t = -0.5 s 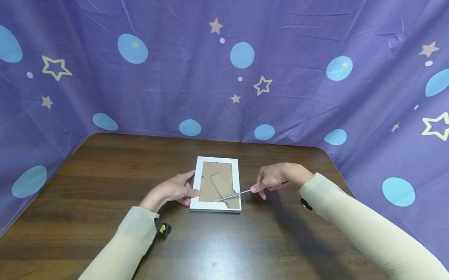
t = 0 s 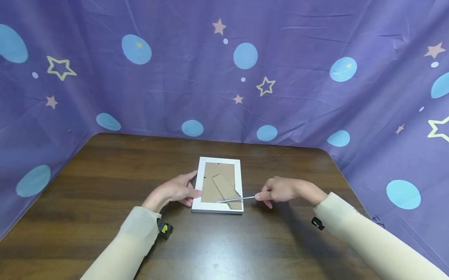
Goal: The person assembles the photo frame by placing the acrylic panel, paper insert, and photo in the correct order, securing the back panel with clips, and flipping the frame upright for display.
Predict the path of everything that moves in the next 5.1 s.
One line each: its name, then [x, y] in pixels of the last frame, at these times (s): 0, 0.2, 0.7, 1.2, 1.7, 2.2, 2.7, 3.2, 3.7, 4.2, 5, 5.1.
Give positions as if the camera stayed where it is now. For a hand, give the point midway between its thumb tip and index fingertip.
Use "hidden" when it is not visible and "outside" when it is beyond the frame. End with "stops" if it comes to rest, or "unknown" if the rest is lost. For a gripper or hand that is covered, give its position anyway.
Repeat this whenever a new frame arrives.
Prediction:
screwdriver with black and yellow handle: [255, 197] [257, 199] [257, 201] [258, 201] [259, 203] [260, 205] [276, 191] [273, 192] [273, 188] [271, 184] stops
right hand: [258, 202] [260, 205] [261, 207] [261, 207] [261, 208] [262, 211] [275, 197] [273, 199] [272, 193] [274, 187] stops

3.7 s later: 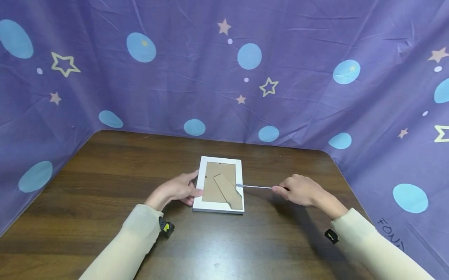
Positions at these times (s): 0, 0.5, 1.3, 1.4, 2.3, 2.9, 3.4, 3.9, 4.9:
screwdriver with black and yellow handle: [274, 188] [273, 184] [271, 179] [272, 182] [273, 190] [273, 184] [270, 180] [266, 176] [258, 172]
right hand: [274, 194] [276, 188] [274, 184] [274, 187] [273, 197] [274, 190] [272, 184] [265, 179] [263, 171]

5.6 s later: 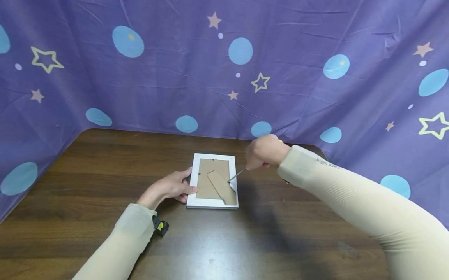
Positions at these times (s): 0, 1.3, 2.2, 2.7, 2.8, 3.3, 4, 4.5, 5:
screwdriver with black and yellow handle: [248, 167] [278, 162] [279, 163] [277, 160] stops
right hand: [254, 165] [275, 168] [277, 166] [275, 162] [274, 161] [271, 159] [245, 162] [228, 177] [223, 183]

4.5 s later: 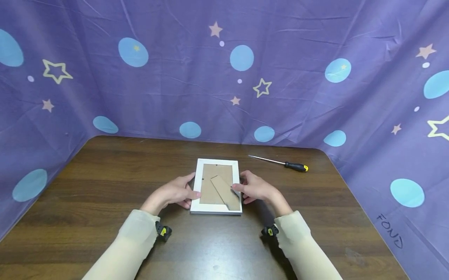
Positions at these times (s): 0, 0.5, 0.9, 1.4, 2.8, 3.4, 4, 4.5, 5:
white photo frame: [217, 185] [216, 186] [216, 186] [215, 183] [213, 171] [215, 174] [221, 173] [225, 176] [229, 179]
left hand: [193, 184] [192, 184] [193, 185] [194, 182] [198, 165] [209, 172] [220, 181] [224, 187] [226, 195]
right hand: [231, 182] [226, 187] [226, 186] [225, 186] [236, 159] [238, 156] [239, 155] [241, 154] [240, 158]

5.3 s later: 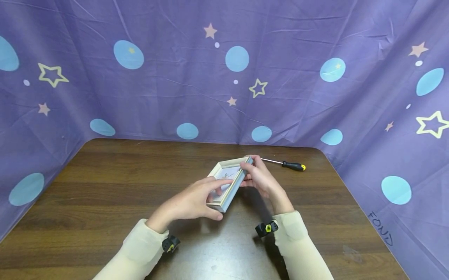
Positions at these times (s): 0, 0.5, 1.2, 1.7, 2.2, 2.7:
left hand: [222, 199] [201, 189] [193, 195] stops
right hand: [237, 161] [238, 164] [238, 167] [233, 171] [231, 176] [231, 176]

